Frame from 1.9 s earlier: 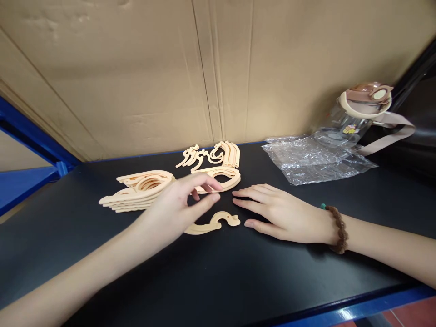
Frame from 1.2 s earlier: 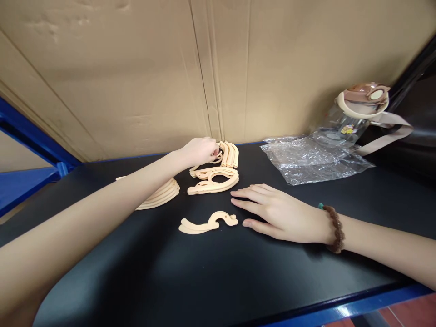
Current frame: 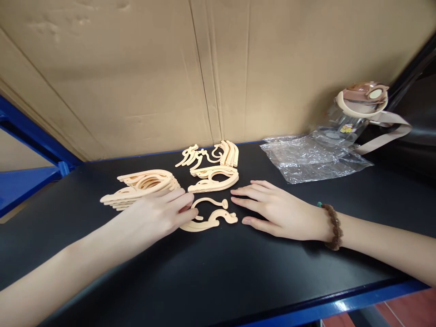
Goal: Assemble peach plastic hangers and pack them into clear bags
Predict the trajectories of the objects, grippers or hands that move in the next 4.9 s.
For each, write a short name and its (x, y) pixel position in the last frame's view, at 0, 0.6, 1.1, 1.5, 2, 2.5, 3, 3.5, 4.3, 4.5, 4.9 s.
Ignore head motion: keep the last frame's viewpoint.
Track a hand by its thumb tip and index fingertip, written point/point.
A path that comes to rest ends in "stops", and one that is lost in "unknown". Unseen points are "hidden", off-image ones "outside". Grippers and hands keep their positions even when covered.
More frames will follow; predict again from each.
long curved peach hanger arm: hidden hidden (232, 154) (234, 136) (208, 206) (187, 217) (225, 248) (250, 239) (261, 235) (263, 217) (254, 202)
long curved peach hanger arm: hidden hidden (235, 151) (238, 134) (207, 200) (187, 211) (222, 238) (244, 232) (268, 231) (267, 212) (255, 196)
left hand: (179, 209)/(192, 216) (233, 150)/(218, 158) (232, 153)/(228, 147) (235, 143)/(224, 147) (200, 209)/(193, 210) (180, 217)/(180, 220) (212, 247)/(216, 241) (224, 260)/(234, 247) (211, 224)/(219, 220) (205, 216)/(215, 211) (198, 218)/(214, 208)
right hand: (244, 221)/(231, 201) (245, 221)/(231, 202) (246, 220)/(232, 200) (245, 221)/(231, 201) (248, 199)/(238, 193) (243, 227)/(226, 206) (245, 250)/(229, 227) (269, 218)/(258, 216) (251, 229)/(255, 214) (260, 214)/(251, 204) (263, 203)/(252, 193)

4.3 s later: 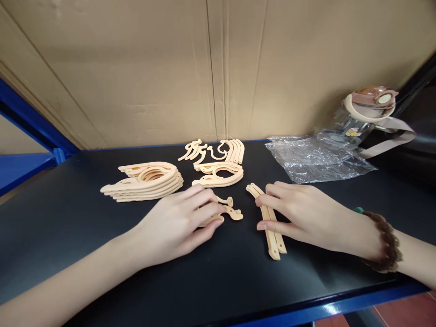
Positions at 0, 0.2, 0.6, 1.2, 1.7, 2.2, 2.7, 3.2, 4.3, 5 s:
peach plastic hanger hook: (221, 200) (221, 200) (221, 200) (210, 196) (203, 194) (200, 195) (222, 214) (232, 228) (243, 214) (248, 182)
long curved peach hanger arm: (269, 233) (271, 214) (261, 199) stops
long curved peach hanger arm: (276, 229) (275, 210) (262, 193) (261, 194) (267, 196) stops
left hand: (219, 219)/(226, 215) (213, 210)/(221, 206) (205, 212)/(220, 203) (204, 201)/(182, 209) (191, 202)/(179, 217) (186, 204)/(178, 214) (205, 220)/(199, 225) (215, 233)/(212, 246) (215, 209)/(226, 216) (214, 214)/(219, 218)
right hand: (259, 226)/(261, 212) (267, 211)/(257, 201) (270, 200)/(259, 190) (267, 199)/(257, 190) (267, 183)/(259, 173) (267, 186)/(261, 181) (256, 240)/(237, 209) (254, 265)/(239, 243) (255, 244)/(244, 220) (255, 231)/(250, 206)

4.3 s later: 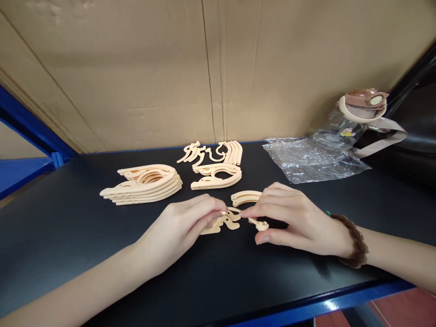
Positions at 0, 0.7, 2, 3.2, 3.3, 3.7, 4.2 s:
peach plastic hanger hook: (242, 213) (246, 182) (249, 188) (252, 174) (250, 175) (251, 176) (264, 185)
long curved peach hanger arm: (249, 200) (249, 200) (249, 200) (235, 241) (231, 242) (198, 238) (215, 219)
left hand: (214, 209)/(225, 217) (213, 215)/(219, 218) (235, 246)/(240, 216) (216, 202)/(218, 200) (216, 200)/(221, 198) (216, 199)/(220, 205) (222, 222)/(231, 217)
right hand: (253, 243)/(243, 221) (254, 231)/(248, 206) (257, 239)/(254, 215) (254, 220)/(251, 199) (254, 223)/(248, 200) (252, 227)/(248, 210) (253, 219)/(249, 218)

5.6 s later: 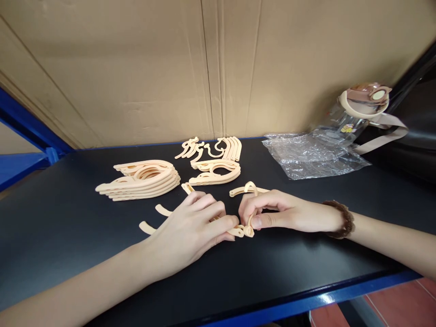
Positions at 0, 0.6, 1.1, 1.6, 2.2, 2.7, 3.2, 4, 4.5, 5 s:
peach plastic hanger hook: (252, 187) (253, 187) (256, 184) (257, 181) (258, 181) (260, 179) (234, 185) (210, 162) (211, 159) (221, 168)
long curved peach hanger arm: (213, 220) (214, 221) (212, 218) (208, 215) (206, 213) (203, 211) (200, 219) (191, 221) (193, 221) (197, 232)
long curved peach hanger arm: (259, 190) (259, 190) (259, 190) (259, 190) (259, 190) (259, 190) (256, 190) (257, 194) (257, 209) (248, 217)
left hand: (233, 230)/(232, 229) (235, 233)/(234, 230) (234, 230)/(231, 226) (234, 226)/(228, 221) (233, 223)/(229, 220) (230, 218)/(231, 212) (218, 214)/(228, 204) (213, 190)/(203, 194) (216, 188)/(223, 193) (225, 195)/(233, 202)
right hand: (249, 225)/(250, 234) (249, 232)/(250, 235) (247, 224)/(250, 229) (244, 215)/(252, 224) (245, 209)/(249, 226) (245, 207)/(247, 223) (256, 198)/(246, 186) (253, 192)/(250, 196) (250, 201)/(252, 210) (246, 222)/(248, 224)

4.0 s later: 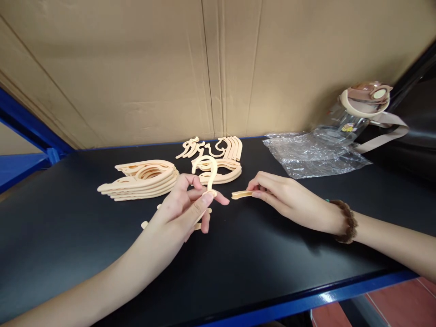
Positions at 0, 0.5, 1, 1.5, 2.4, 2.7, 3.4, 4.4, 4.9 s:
peach plastic hanger hook: (212, 162) (213, 159) (223, 167) (223, 177) (223, 184) (223, 184) (225, 186) (227, 181) (235, 187)
long curved peach hanger arm: (194, 220) (196, 221) (199, 232) (200, 239) (196, 244) (195, 246) (196, 245) (200, 243) (187, 240)
long curved peach hanger arm: (259, 193) (260, 208) (250, 216) (250, 216) (250, 223) (251, 225) (252, 230) stops
left hand: (215, 189)/(205, 193) (219, 188)/(225, 192) (228, 194)/(235, 202) (235, 207)/(242, 211) (233, 216)/(241, 215) (233, 218)/(241, 215) (233, 221)/(242, 220) (231, 221)/(243, 215) (232, 225)/(228, 247)
right hand: (255, 191)/(252, 196) (252, 200)/(254, 209) (248, 221)/(251, 223) (252, 219)/(251, 214) (250, 227)/(255, 221) (250, 231)/(255, 225) (251, 237)/(251, 225) (252, 234)/(245, 234) (254, 236)/(249, 238)

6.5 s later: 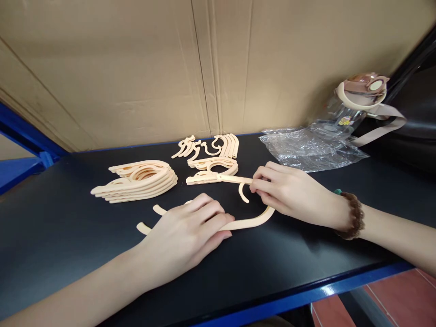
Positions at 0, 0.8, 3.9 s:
long curved peach hanger arm: (236, 224) (240, 214) (241, 203)
long curved peach hanger arm: (249, 181) (246, 186) (241, 185)
left hand: (227, 229)/(233, 223) (218, 217)/(233, 215) unknown
right hand: (261, 190)/(255, 193) (262, 187)/(262, 194) (253, 206)/(253, 209)

